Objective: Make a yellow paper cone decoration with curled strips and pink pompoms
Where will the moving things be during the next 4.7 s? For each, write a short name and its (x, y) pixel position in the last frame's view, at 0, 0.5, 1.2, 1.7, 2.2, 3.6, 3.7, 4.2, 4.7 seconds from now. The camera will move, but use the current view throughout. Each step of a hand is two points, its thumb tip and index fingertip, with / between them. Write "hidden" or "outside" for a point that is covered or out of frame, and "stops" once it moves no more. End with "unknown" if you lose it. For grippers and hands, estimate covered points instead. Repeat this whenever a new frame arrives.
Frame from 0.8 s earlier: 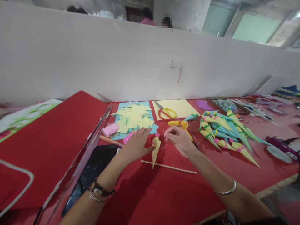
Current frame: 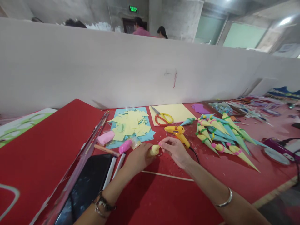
yellow paper cone with pink pompom: (154, 150) (148, 152) (148, 152) (148, 152) (149, 147) (151, 157) stops
left hand: (153, 155)/(154, 152) (117, 181)/(121, 159) (77, 214)/(81, 180) (73, 208)/(78, 176) (151, 151)/(149, 145) (155, 156)/(155, 150) (154, 156)/(154, 151) (157, 157)/(157, 151) (158, 158)/(158, 151)
right hand: (160, 143)/(161, 145) (165, 140)/(161, 143) (162, 143)/(159, 147) (159, 149)/(157, 146) (160, 146)/(158, 144) (159, 148)/(159, 147) (158, 149)/(159, 148) (155, 156)/(151, 156) (155, 156)/(150, 155)

